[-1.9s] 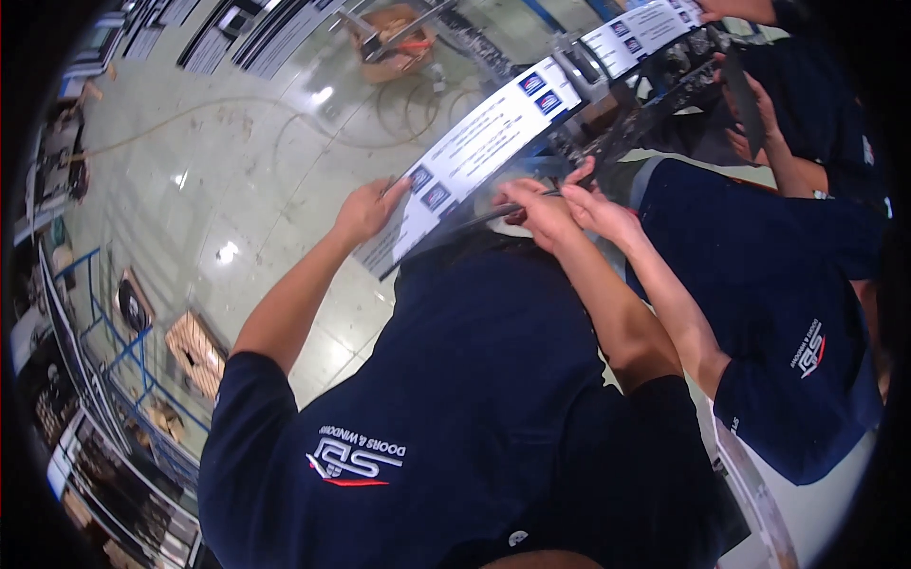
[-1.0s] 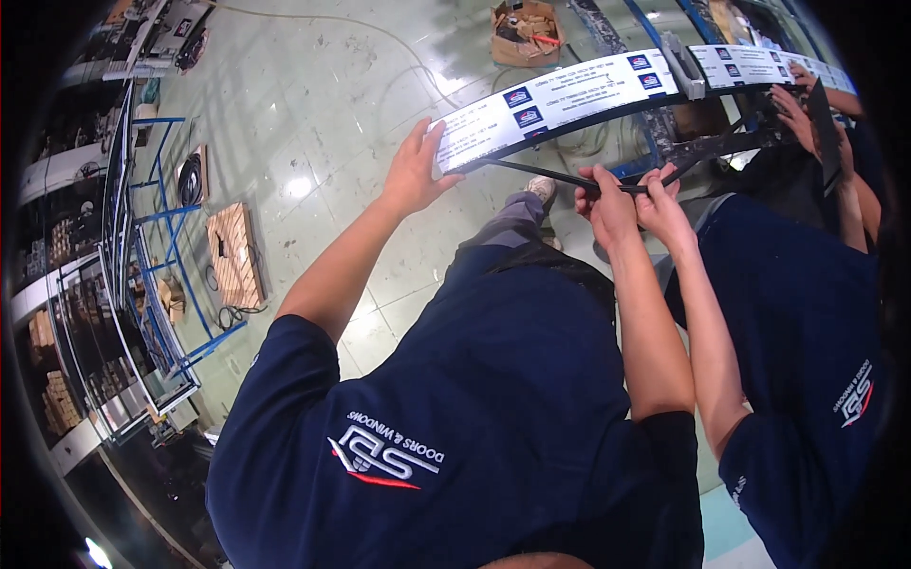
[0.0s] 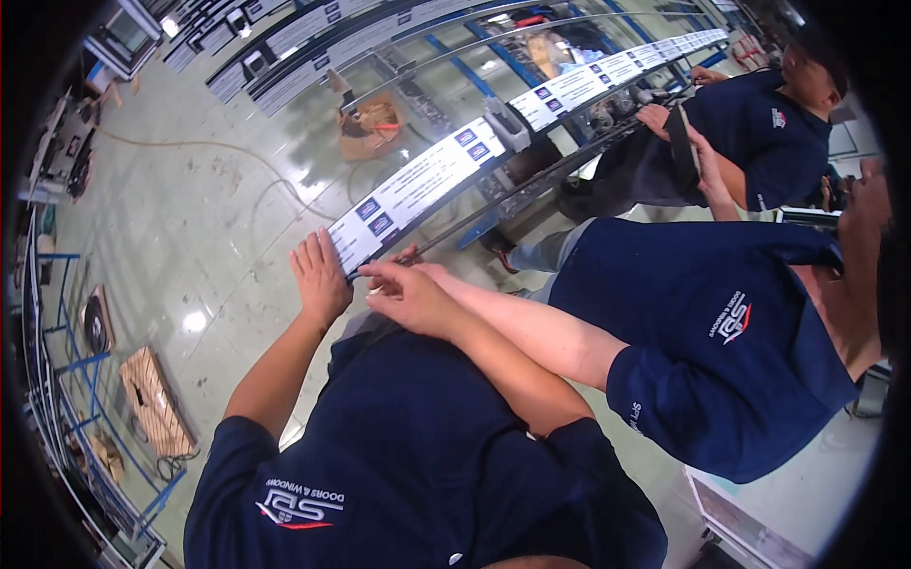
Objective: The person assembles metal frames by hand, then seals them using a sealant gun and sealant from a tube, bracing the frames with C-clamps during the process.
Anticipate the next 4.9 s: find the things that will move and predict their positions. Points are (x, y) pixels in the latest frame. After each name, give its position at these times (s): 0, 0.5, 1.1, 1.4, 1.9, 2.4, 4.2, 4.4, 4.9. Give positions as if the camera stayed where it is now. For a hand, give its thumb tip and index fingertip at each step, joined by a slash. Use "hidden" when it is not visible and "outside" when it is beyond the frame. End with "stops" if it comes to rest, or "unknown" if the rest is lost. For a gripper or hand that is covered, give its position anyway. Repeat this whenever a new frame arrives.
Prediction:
long black aluminium profile with white label film: (420, 185) (431, 188) (428, 191) (433, 188) (425, 183) (428, 173) (450, 184) (453, 183) (440, 187)
left hand: (341, 275)/(321, 228) (353, 297)/(328, 232) (345, 263)/(341, 228) (353, 239)/(348, 241) (353, 231)/(344, 233) (352, 218)/(343, 214) (379, 223)/(370, 233) stops
right hand: (371, 298)/(366, 272) (380, 307)/(378, 280) (355, 313)/(348, 314) (355, 331)/(347, 334) (361, 356)/(356, 349) (369, 400)/(363, 387) (374, 352)/(382, 340) stops

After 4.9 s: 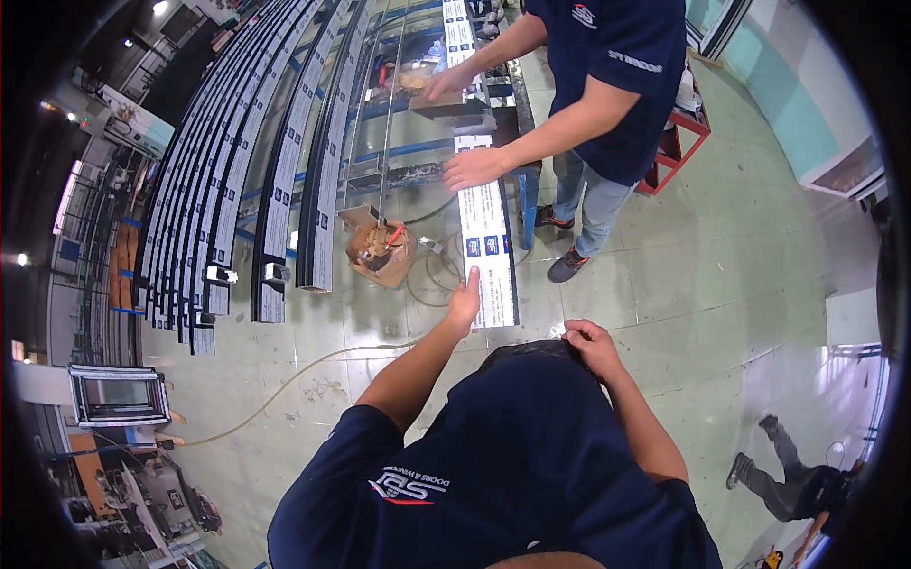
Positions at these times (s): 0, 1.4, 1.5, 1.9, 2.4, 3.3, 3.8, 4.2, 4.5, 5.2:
long black aluminium profile with white label film: (481, 206) (485, 215) (480, 217) (480, 214) (486, 225) (469, 193) (488, 201) (493, 206) (490, 210) (479, 210)
left hand: (473, 267)/(478, 285) (472, 271)/(476, 292) (470, 275)/(472, 296) (466, 281)/(476, 296) (474, 289)/(483, 304) (451, 277)/(493, 284) (492, 277)/(530, 287) (454, 283)/(486, 287) (495, 291)/(484, 287) (484, 290)/(473, 292)
right hand: (568, 332)/(564, 325) (513, 286)/(518, 280) (494, 280)/(499, 279) (484, 274)/(484, 274) (488, 282)/(488, 284) (461, 267)/(481, 251) (498, 195)/(477, 223) (500, 203)/(483, 227) (486, 213)/(486, 226) (481, 217)/(484, 226)

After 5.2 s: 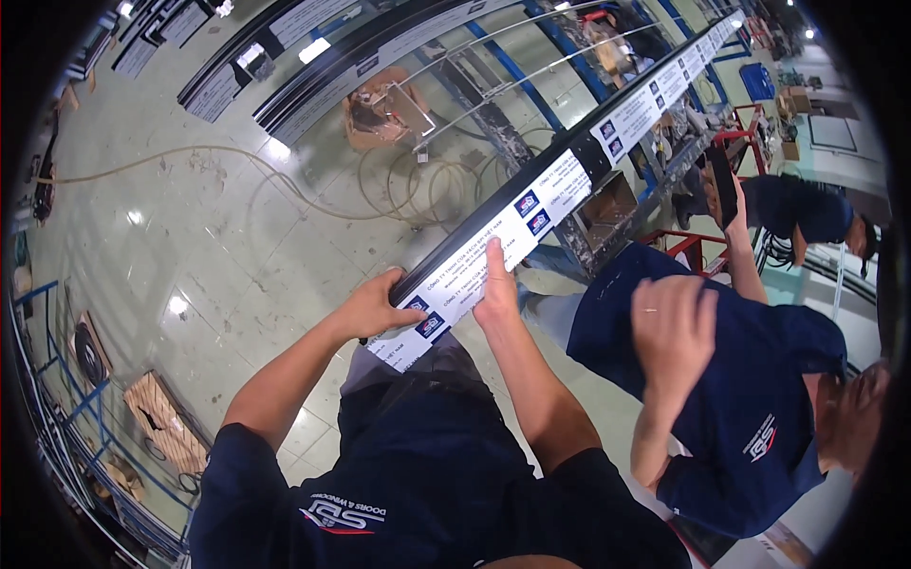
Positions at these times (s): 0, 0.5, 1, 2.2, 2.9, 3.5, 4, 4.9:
long black aluminium profile with white label film: (501, 235) (514, 247) (523, 245) (520, 283) (539, 299) (486, 273) (504, 257) (504, 225)
silver aluminium connector bracket: (421, 152) (421, 152) (421, 152) (421, 152) (423, 162) (425, 172) (378, 240) (603, 200)
left hand: (423, 315)/(410, 290) (428, 324)/(415, 296) (427, 326)/(416, 298) (396, 198)/(392, 184) (438, 163)/(440, 147) (429, 184)/(431, 170) (371, 228)/(376, 222) (559, 169)/(570, 131)
right hand: (494, 239)/(484, 236) (504, 258)/(495, 256) (516, 263)/(499, 266) (580, 278)/(565, 282) (588, 285)/(570, 293) (557, 256)/(537, 265) (511, 263)/(511, 276) (580, 227)/(610, 211)

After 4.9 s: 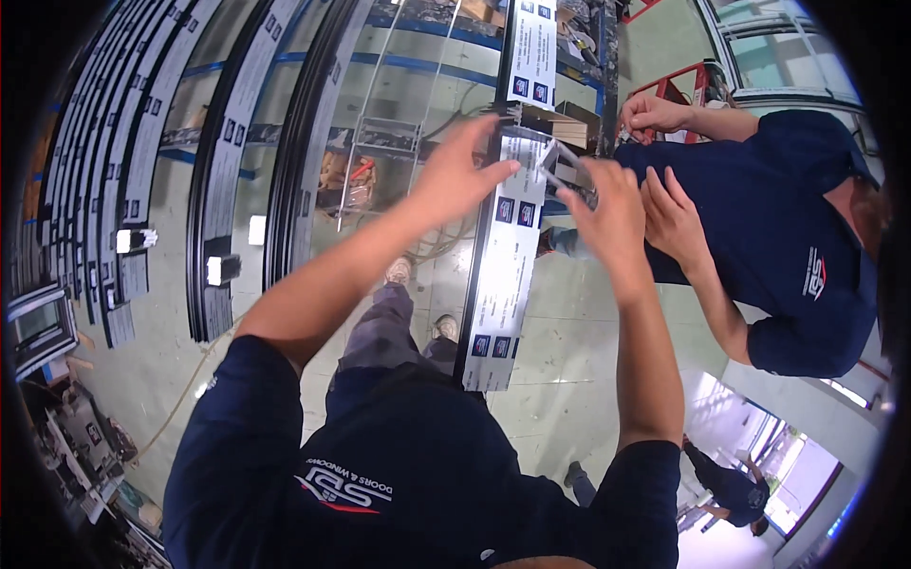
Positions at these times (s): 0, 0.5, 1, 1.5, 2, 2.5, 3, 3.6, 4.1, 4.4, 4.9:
silver aluminium connector bracket: (567, 171) (561, 108) (561, 104) (560, 118) (558, 123) (546, 121) stops
left hand: (513, 167)/(496, 121) (522, 143)/(529, 83) (567, 117)/(563, 104) (579, 139)/(552, 120) (507, 142)/(514, 87) (507, 136)/(514, 102) unknown
right hand: (564, 195)/(579, 164) (567, 129)/(573, 107) (582, 116)/(575, 119) (558, 164)/(574, 132) (583, 147)/(579, 114) (574, 144)/(569, 112) (567, 146)/(566, 109) (566, 140)/(571, 115) (568, 127)/(573, 142) (563, 131)/(570, 140) (567, 126)/(582, 134)

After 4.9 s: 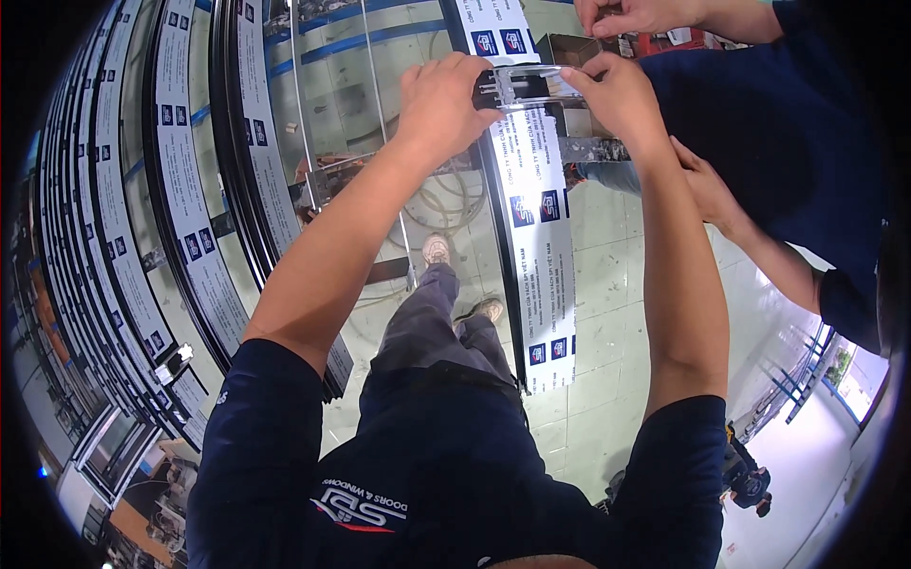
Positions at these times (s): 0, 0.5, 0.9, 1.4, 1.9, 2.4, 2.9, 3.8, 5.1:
long black aluminium profile with white label film: (535, 242) (533, 240) (536, 240) (537, 242) (534, 241) (536, 241) (540, 241) (539, 228) (533, 301)
silver aluminium connector bracket: (541, 85) (539, 86) (545, 87) (541, 86) (530, 75) (536, 85) (541, 87) (520, 67) hidden
left hand: (492, 112)/(485, 67) (492, 115)/(485, 68) (495, 116)/(487, 69) (478, 115)/(472, 64) (472, 105)/(467, 58) (481, 115)/(473, 70) (478, 115)/(472, 71) (504, 388)/(495, 348) (501, 315)/(486, 307)
right hand: (564, 72)/(585, 74) (565, 80)/(579, 80) (559, 78)/(578, 77) (572, 71)/(570, 77) (558, 124)/(547, 118) (544, 120)/(526, 113) (587, 98)/(565, 88) (535, 225)/(576, 189) (542, 202)/(548, 149)

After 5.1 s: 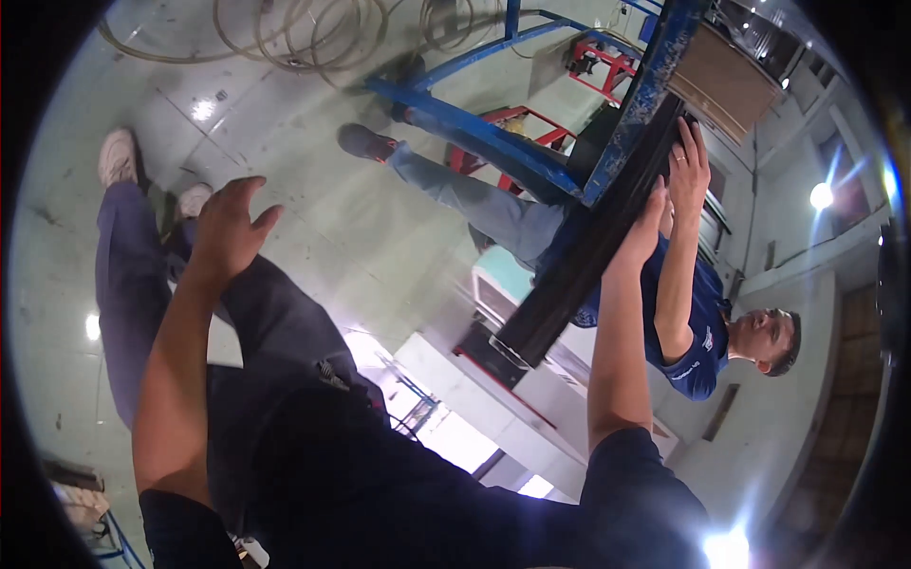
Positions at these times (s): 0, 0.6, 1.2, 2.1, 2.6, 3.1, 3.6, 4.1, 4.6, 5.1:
long black aluminium profile with white label film: (605, 235) (638, 250) (642, 265) (643, 262) (637, 257) (627, 234) (591, 203) (607, 177) stops
left hand: (273, 208)/(258, 176) (271, 242)/(263, 217) (268, 243)/(264, 223) (260, 247)/(260, 229) (258, 244)/(260, 229) (284, 299)/(273, 281) (264, 324)/(235, 293) (154, 288)/(132, 241) (123, 281)/(109, 228) (118, 273)/(99, 219)
right hand: (661, 191)/(650, 169) (671, 138)/(681, 118) (680, 141)/(687, 125) (676, 148)/(683, 136) (675, 148)/(682, 133) (669, 131)/(676, 124) (633, 183)/(644, 164) (620, 186)/(634, 171) (612, 192)/(624, 177) (594, 185)/(620, 169)

